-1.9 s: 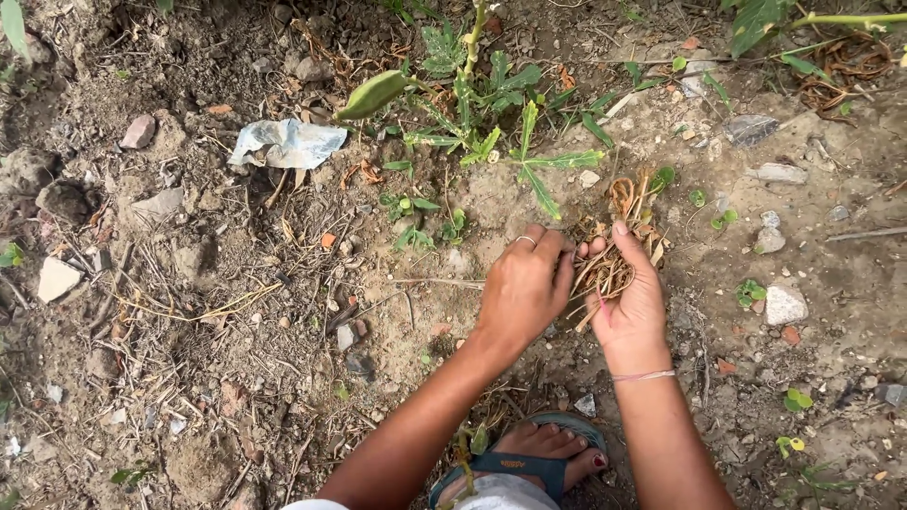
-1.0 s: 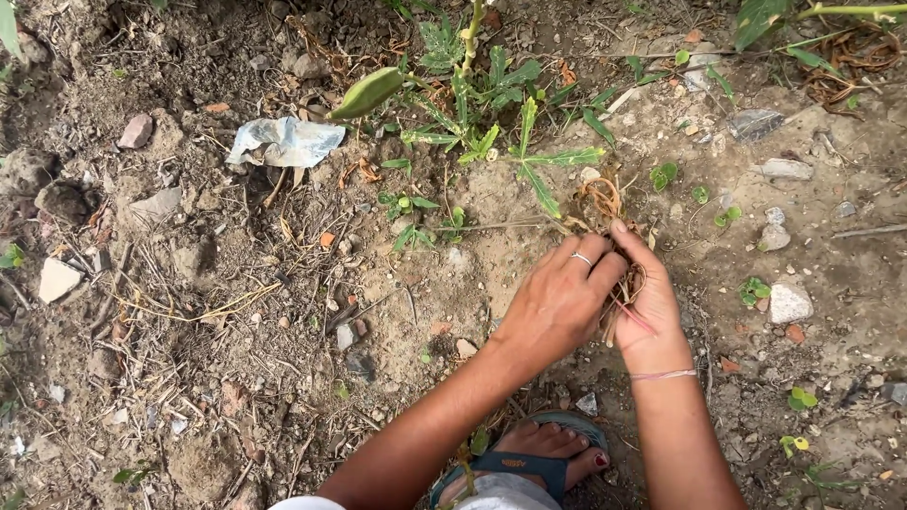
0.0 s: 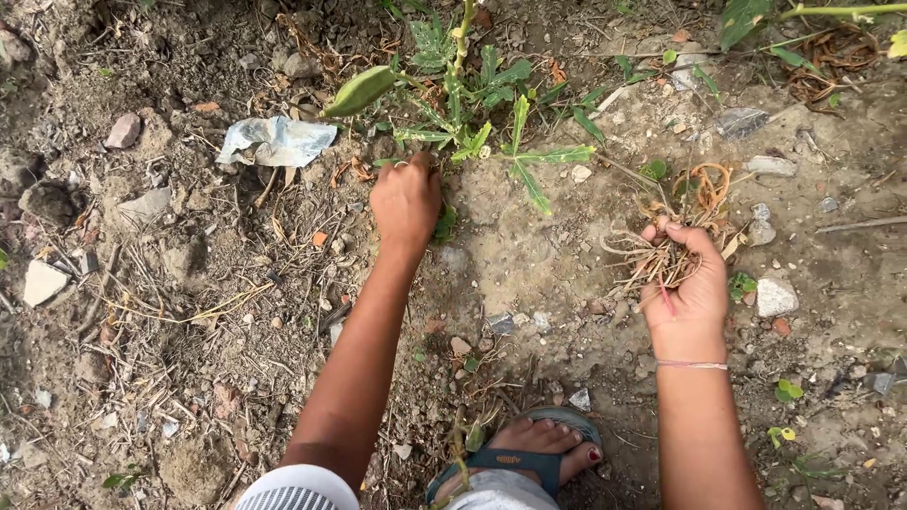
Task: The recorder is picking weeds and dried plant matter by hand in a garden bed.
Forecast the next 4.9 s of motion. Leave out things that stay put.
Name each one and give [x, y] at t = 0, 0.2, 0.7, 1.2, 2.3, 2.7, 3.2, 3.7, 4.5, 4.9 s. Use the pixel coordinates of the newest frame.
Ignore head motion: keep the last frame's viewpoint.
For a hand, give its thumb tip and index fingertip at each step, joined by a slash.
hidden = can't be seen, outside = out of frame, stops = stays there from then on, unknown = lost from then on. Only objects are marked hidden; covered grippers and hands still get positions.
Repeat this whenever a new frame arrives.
bundle of dried stems and leaves: [675, 244] [652, 245] [638, 252] [625, 248] [603, 258] [598, 252] [658, 236] [691, 257] [733, 248] [697, 253]
left hand: [436, 171]/[429, 164] [430, 174]/[436, 164] [494, 200]/[498, 185] [592, 246]/[605, 230] [390, 165]/[369, 143] [499, 230]/[505, 215] [629, 255]/[630, 241] [605, 188]/[628, 125] [693, 261]/[721, 234] [657, 116]/[661, 109]
right hand: [677, 227]/[677, 222] [652, 232]/[648, 227] [637, 236]/[635, 233] [624, 227]/[628, 220] [596, 234]/[595, 234] [592, 228]/[590, 228] [650, 224]/[661, 217] [705, 233]/[707, 232] [732, 226]/[726, 222] [728, 223]/[721, 224]

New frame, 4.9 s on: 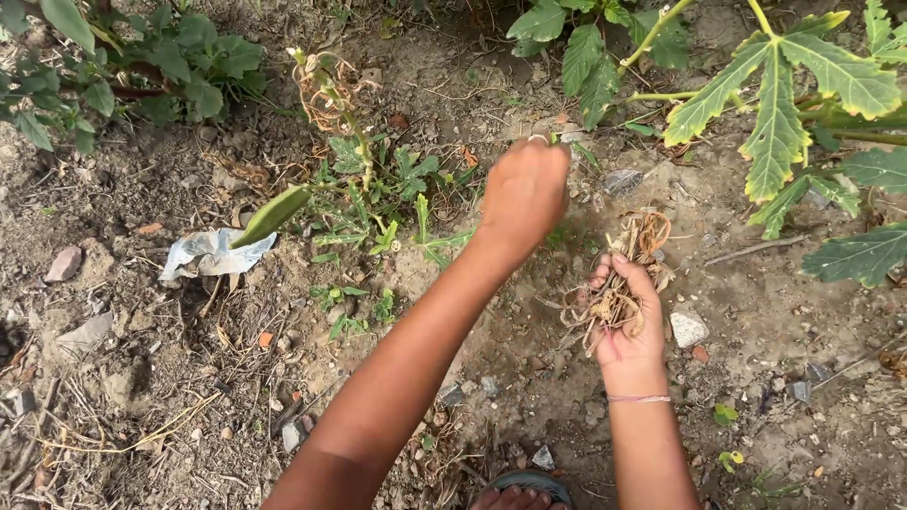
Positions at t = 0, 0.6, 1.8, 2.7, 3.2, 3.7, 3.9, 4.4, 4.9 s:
bundle of dried stems and leaves: [619, 286] [616, 292] [654, 283] [515, 281] [561, 303] stops
left hand: [546, 181]/[548, 175] [473, 142]/[471, 137] [645, 270]/[638, 257] [537, 188]/[540, 178] [536, 183]/[540, 172] [639, 213]/[644, 200] [744, 257]/[753, 246] outside [859, 360]/[828, 336]
right hand: [624, 261]/[620, 262] [615, 268]/[610, 267] [664, 259]/[647, 250] [502, 303]/[547, 252] [587, 295]/[566, 261] [625, 280]/[628, 286] [698, 331]/[712, 336] [889, 417]/[905, 409] [861, 294]/[887, 258]

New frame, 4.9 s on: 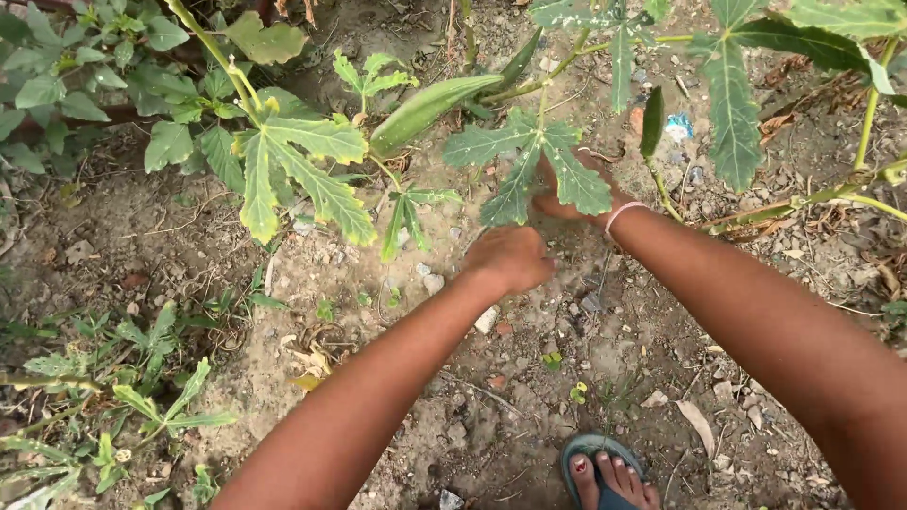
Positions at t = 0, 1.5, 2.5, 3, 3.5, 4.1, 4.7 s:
bunch of dry twigs and curled stalks: hidden [440, 254] [420, 264] [413, 274] [393, 279] [378, 270] [381, 269]
left hand: [556, 265]/[537, 254] [424, 255]/[414, 227] [387, 229]/[395, 214] [380, 229]/[388, 214] [360, 234]/[371, 222] [352, 245]/[356, 228] [350, 246]/[358, 230]
right hand: [543, 202]/[541, 165] [446, 261]/[439, 245] [434, 161]/[436, 140] [470, 90]/[476, 90] [408, 243]/[398, 236] [411, 165]/[403, 164] [386, 139]/[399, 128]

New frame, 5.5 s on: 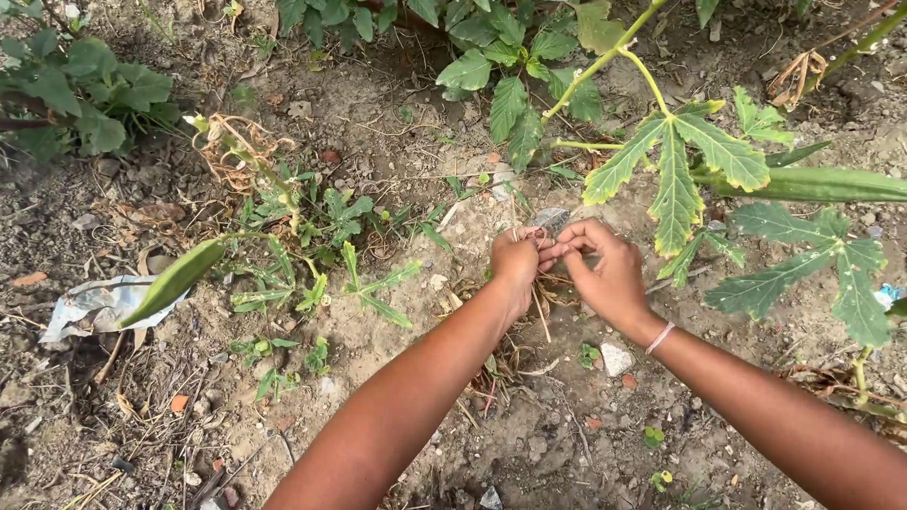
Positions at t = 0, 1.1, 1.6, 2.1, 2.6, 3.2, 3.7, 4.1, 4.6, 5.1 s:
bunch of dry twigs and curled stalks: [539, 278] [541, 278] [557, 267] [563, 217] [534, 206] hidden hidden hidden hidden [505, 256]
okra plant with yellow-edged leaves and a large pod: [669, 150] [669, 150] [669, 150] [541, 57] outside [514, 8] [552, 76] [458, 112] [503, 168] [564, 171]
left hand: [534, 239]/[542, 232] [530, 229]/[547, 226] [548, 211]/[559, 206] [516, 147]/[539, 124] [470, 154]/[485, 137] [505, 169]/[522, 161] [497, 175]/[529, 163] [498, 180]/[523, 164] [472, 181]/[484, 180] [478, 204]/[486, 195]
right hand: [565, 244]/[563, 238] [615, 221]/[631, 205] [585, 247]/[612, 202] [498, 169]/[533, 103] [402, 140]/[457, 36] [488, 155]/[521, 64] [501, 188]/[546, 116] [469, 211]/[460, 144] [516, 211]/[499, 193] [575, 232]/[568, 208]

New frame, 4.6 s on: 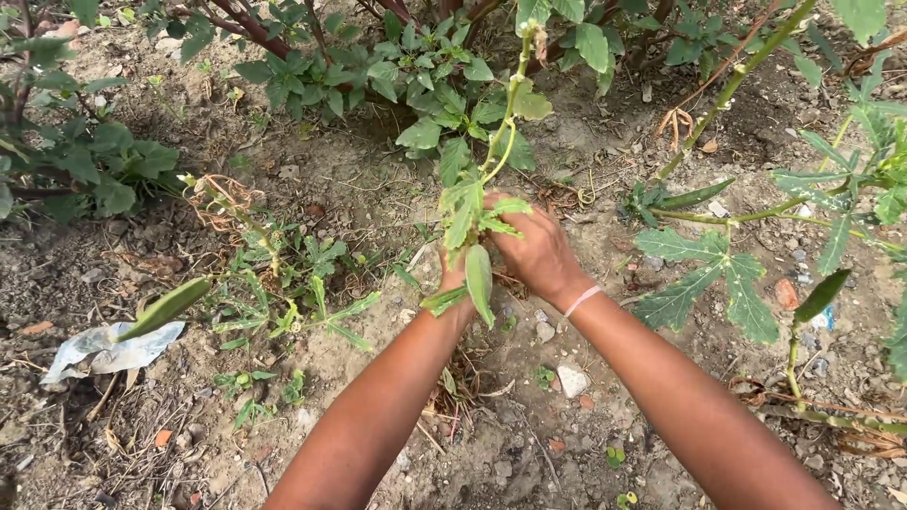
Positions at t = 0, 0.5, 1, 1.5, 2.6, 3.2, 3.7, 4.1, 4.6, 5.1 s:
bunch of dry twigs and curled stalks: hidden [494, 282] [482, 288] [486, 290] [555, 273] [564, 283] [561, 272] [553, 292] stops
okra plant with yellow-edged leaves and a large pod: [485, 191] [535, 196] [488, 126] [540, 115] [600, 133] stops
left hand: [463, 216]/[474, 215] [469, 235]/[476, 228] [456, 249]/[467, 237] [465, 246]/[475, 236] [540, 222]/[550, 219] [536, 234]/[555, 227] [538, 238]/[549, 242] [534, 241]/[547, 250] [531, 237]/[538, 246] [535, 241]/[546, 248]
right hand: [500, 234]/[485, 218] [551, 253]/[544, 231] [465, 179]/[472, 170] [526, 150]/[542, 142] [608, 230]/[601, 219] [574, 217]/[580, 204] [584, 248]/[588, 246] [562, 233]/[567, 211] [584, 223]/[581, 221] [564, 208]/[572, 229]

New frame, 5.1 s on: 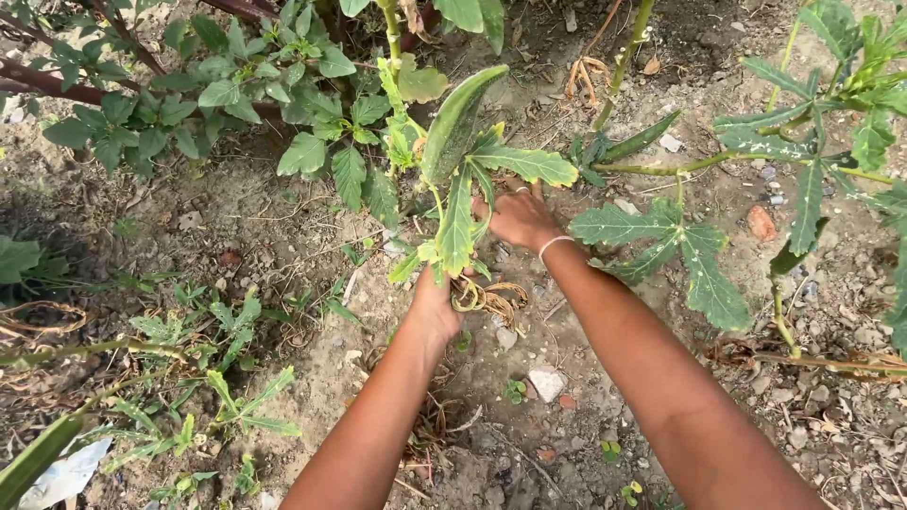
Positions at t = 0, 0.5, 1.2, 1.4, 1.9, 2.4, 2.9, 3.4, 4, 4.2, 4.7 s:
bunch of dry twigs and curled stalks: [485, 297] [486, 282] [485, 317] [477, 314] [476, 291] [478, 303] [469, 310] [469, 333] [391, 449] [397, 440] [391, 446]
left hand: [452, 249]/[465, 254] [446, 242]/[469, 236] [461, 250]/[470, 257] [457, 253]/[457, 263] [444, 237]/[480, 240] [466, 251]/[469, 261] [451, 258]/[466, 262] [454, 283]/[479, 293] [389, 419]/[411, 422] [384, 410]/[406, 409] [382, 447]/[353, 394]
right hand: [472, 201]/[493, 214] [496, 185]/[471, 220] [473, 200]/[486, 184] [477, 202]/[495, 211] [493, 250]/[477, 271] [490, 197]/[495, 176] [482, 178]/[498, 181] [498, 309]/[489, 294] [399, 463]/[399, 416] [407, 428]/[395, 406] [408, 421]/[396, 392]

